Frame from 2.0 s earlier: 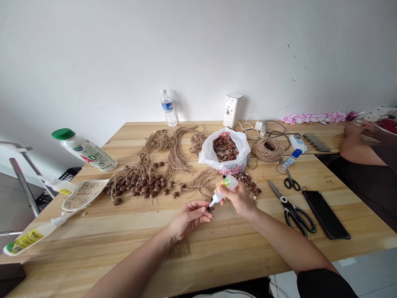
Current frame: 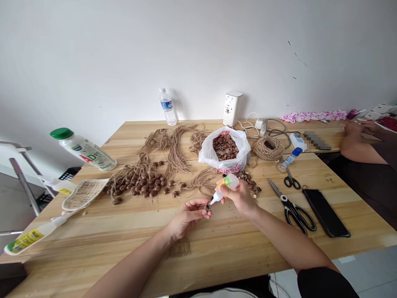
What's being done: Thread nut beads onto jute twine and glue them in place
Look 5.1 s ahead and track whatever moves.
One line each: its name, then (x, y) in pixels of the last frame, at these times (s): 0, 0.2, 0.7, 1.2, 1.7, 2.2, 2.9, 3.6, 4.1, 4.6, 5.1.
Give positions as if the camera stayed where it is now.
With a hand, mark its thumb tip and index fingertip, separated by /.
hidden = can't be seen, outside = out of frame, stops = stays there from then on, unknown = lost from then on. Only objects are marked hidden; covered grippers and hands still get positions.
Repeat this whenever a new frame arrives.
small glue bottle with yellow label: (225, 186) (226, 186) (225, 187) (225, 187) (224, 188) (225, 186) (225, 190) (227, 206) (227, 206) (225, 202) (223, 195)
brown hollow nut bead: (208, 207) (208, 206) (209, 207) (208, 207) (209, 208) (211, 209) (207, 205) (201, 200) (201, 199) (204, 203) (205, 203)
left hand: (207, 213)/(208, 202) (205, 211)/(208, 201) (205, 209)/(208, 203) (206, 211)/(208, 203) (206, 213)/(208, 204) (207, 213)/(209, 205) (205, 209)/(207, 201) (199, 202)/(200, 196) (198, 201)/(199, 195) (201, 204)/(202, 197) (202, 206)/(204, 199)
right hand: (219, 186)/(218, 187) (219, 185)/(218, 187) (219, 187)/(218, 188) (219, 188)/(218, 189) (218, 188)/(217, 191) (218, 183)/(219, 191) (218, 198)/(216, 189) (228, 211)/(217, 210) (228, 212)/(217, 211) (223, 216)/(215, 202) (218, 210)/(216, 193)

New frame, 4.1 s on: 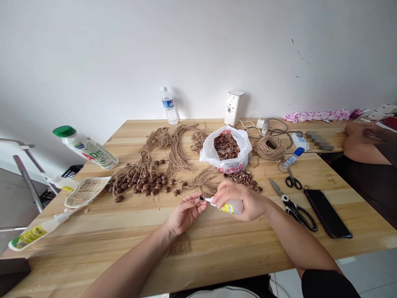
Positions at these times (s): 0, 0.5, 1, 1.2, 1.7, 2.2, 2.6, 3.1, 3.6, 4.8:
small glue bottle with yellow label: (228, 205) (226, 201) (225, 194) (224, 191) (224, 190) (225, 190) (225, 189) (223, 189) (223, 191) (278, 152)
left hand: (199, 200)/(201, 194) (202, 203)/(203, 196) stops
right hand: (230, 212)/(218, 210) (225, 216)/(217, 201) (220, 209)/(217, 192) (219, 203)/(220, 189) (219, 199)/(223, 189) (219, 200)/(223, 190) (220, 201)/(224, 189) (218, 198)/(222, 187) (218, 201)/(221, 190) (289, 145)/(273, 149)

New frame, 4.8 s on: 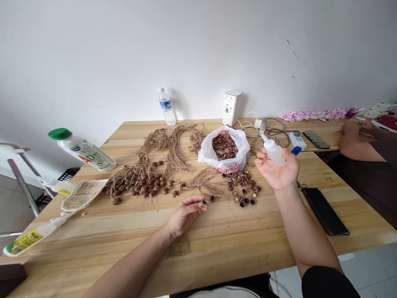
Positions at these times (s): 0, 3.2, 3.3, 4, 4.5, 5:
small glue bottle with yellow label: (274, 151) (257, 167) stops
brown hollow nut bead: (205, 201) (196, 191) stops
short jute twine piece: (206, 193) (206, 193) (206, 193) (210, 203) stops
left hand: (202, 205)/(203, 198) (193, 195)/(192, 189) (193, 195)/(192, 189) (198, 199)/(198, 193) (193, 196)/(192, 189) (195, 196)/(196, 190)

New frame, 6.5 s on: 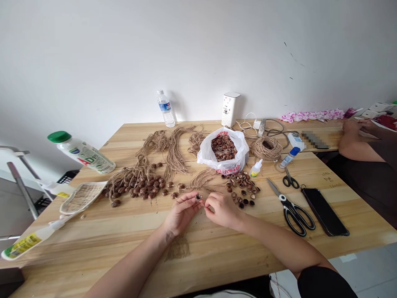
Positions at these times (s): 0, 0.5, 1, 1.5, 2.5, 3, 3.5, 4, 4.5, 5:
brown hollow nut bead: (198, 196) (195, 193) (189, 191) (189, 190) (197, 195) (197, 195) (199, 197) stops
short jute twine piece: (205, 206) (202, 205) (198, 199) (206, 190) (201, 204) (200, 204) (203, 199) stops
left hand: (196, 200)/(197, 194) (192, 197)/(193, 190) (186, 194)/(187, 188) (185, 193)/(187, 187) (193, 197)/(195, 191) (193, 198)/(196, 192) (197, 200)/(198, 195) stops
right hand: (209, 206)/(208, 208) (202, 217)/(204, 209) (200, 225)/(196, 212) (210, 197)/(212, 199) (203, 205)/(202, 207) (204, 208)/(200, 207) (209, 197)/(203, 200) (210, 195)/(205, 197) (211, 194)/(206, 196) (209, 198)/(204, 200)

